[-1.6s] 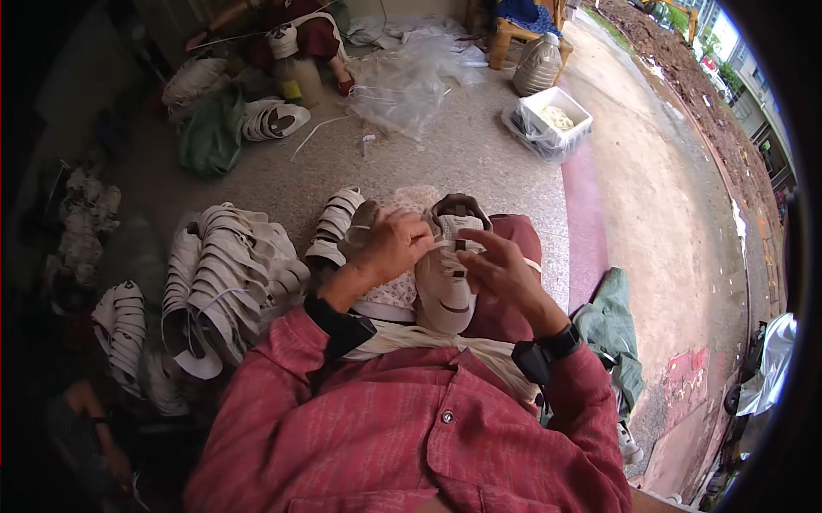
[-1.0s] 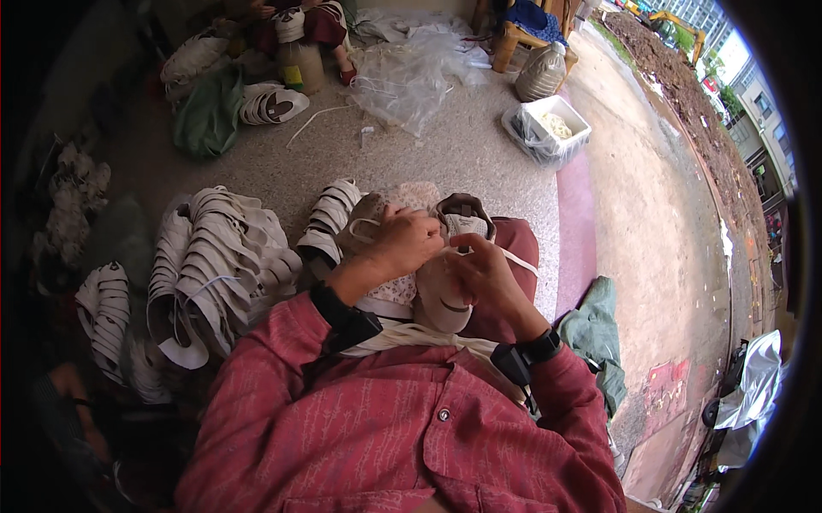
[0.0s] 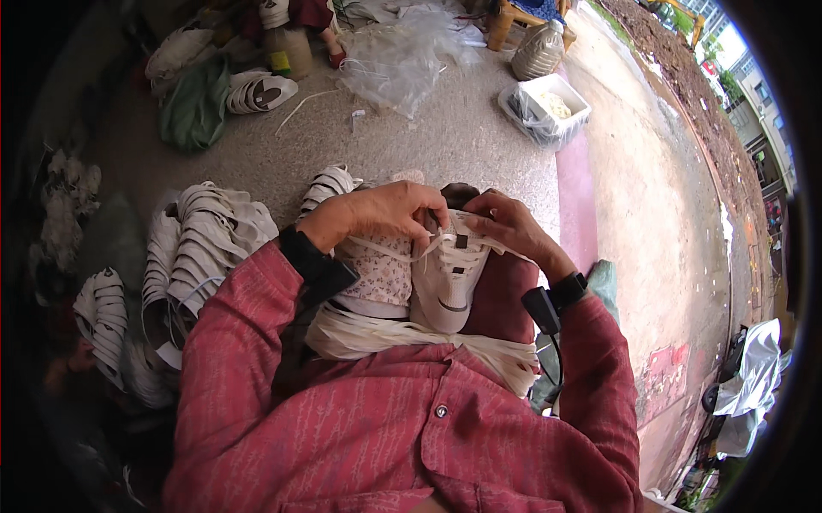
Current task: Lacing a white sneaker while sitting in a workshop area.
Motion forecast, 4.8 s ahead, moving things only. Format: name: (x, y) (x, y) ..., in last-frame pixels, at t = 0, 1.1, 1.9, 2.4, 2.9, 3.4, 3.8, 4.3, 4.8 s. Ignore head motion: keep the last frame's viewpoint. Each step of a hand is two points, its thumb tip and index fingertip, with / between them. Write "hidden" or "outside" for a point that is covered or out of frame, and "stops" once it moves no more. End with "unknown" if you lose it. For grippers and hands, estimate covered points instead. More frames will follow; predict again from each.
white shoelace: (450, 241) (460, 234) (468, 238) (466, 241) (466, 241) (464, 242) (465, 246) (469, 242) (477, 241)
left hand: (425, 246)/(441, 226) (434, 240)/(433, 231) (440, 242)/(436, 226) (439, 248)/(434, 233) (424, 260)/(419, 247) (422, 268)/(420, 257) (419, 276)/(419, 256) (442, 231)/(456, 204) (501, 179)/(482, 196)
right hand: (470, 225)/(468, 213) (500, 203)/(500, 200) (573, 171)/(565, 166) (565, 186)/(560, 176) (575, 190)/(571, 178) (589, 208)/(583, 198) (512, 259)/(515, 263) (611, 189)/(593, 193) (656, 166)/(634, 141)

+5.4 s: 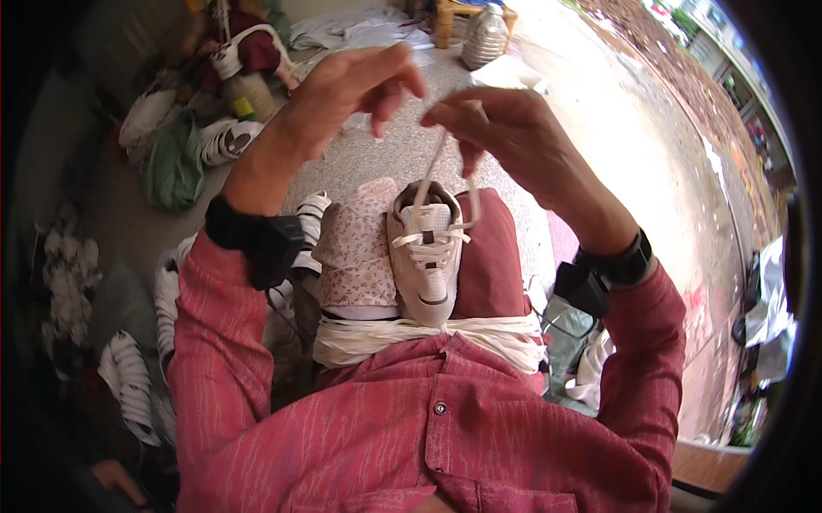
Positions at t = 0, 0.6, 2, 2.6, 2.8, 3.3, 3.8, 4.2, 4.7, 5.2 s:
white shoelace: (439, 218) (427, 222) (430, 235) (428, 233) (427, 233) (432, 232) (429, 243) (440, 231) (439, 231) (449, 236)
left hand: (422, 86)/(427, 117) (352, 184)/(362, 192) (375, 216)/(378, 220) (391, 231)/(383, 237) (391, 226)/(385, 237) (395, 224)/(388, 230) (397, 220)/(392, 216) (416, 226)/(412, 220) (414, 220)/(403, 231) (441, 222)/(443, 216)
right hand: (440, 116)/(426, 125) (547, 153)/(528, 155) (466, 230)/(465, 242) (470, 223)/(472, 238) (467, 219)/(467, 231) (450, 200)/(449, 200) (415, 225)/(411, 221) (484, 181)/(481, 184) (491, 207)/(489, 210) (462, 226)/(459, 240)

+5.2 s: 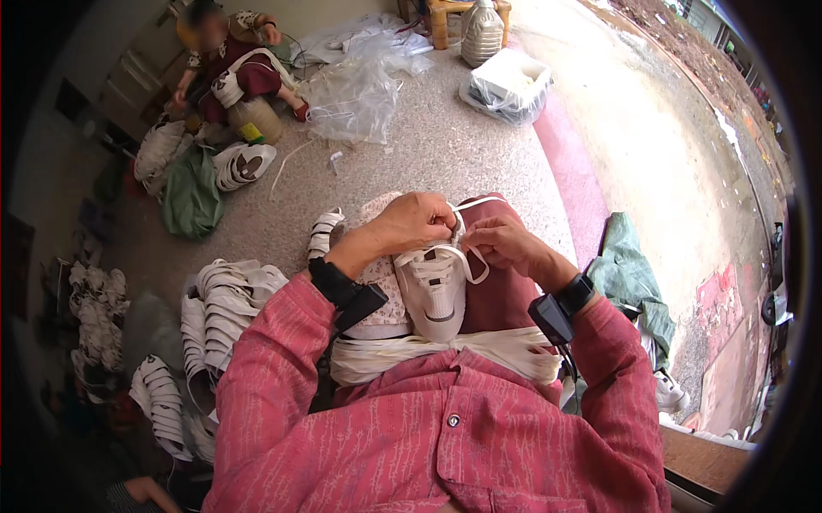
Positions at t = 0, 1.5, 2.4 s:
white shoelace: (456, 248) (432, 244) (428, 251)
left hand: (446, 233)/(449, 227) (396, 273)/(396, 255) (397, 275)/(394, 263)
right hand: (469, 236)/(467, 250) (476, 243)/(464, 227) (455, 285)/(468, 267)

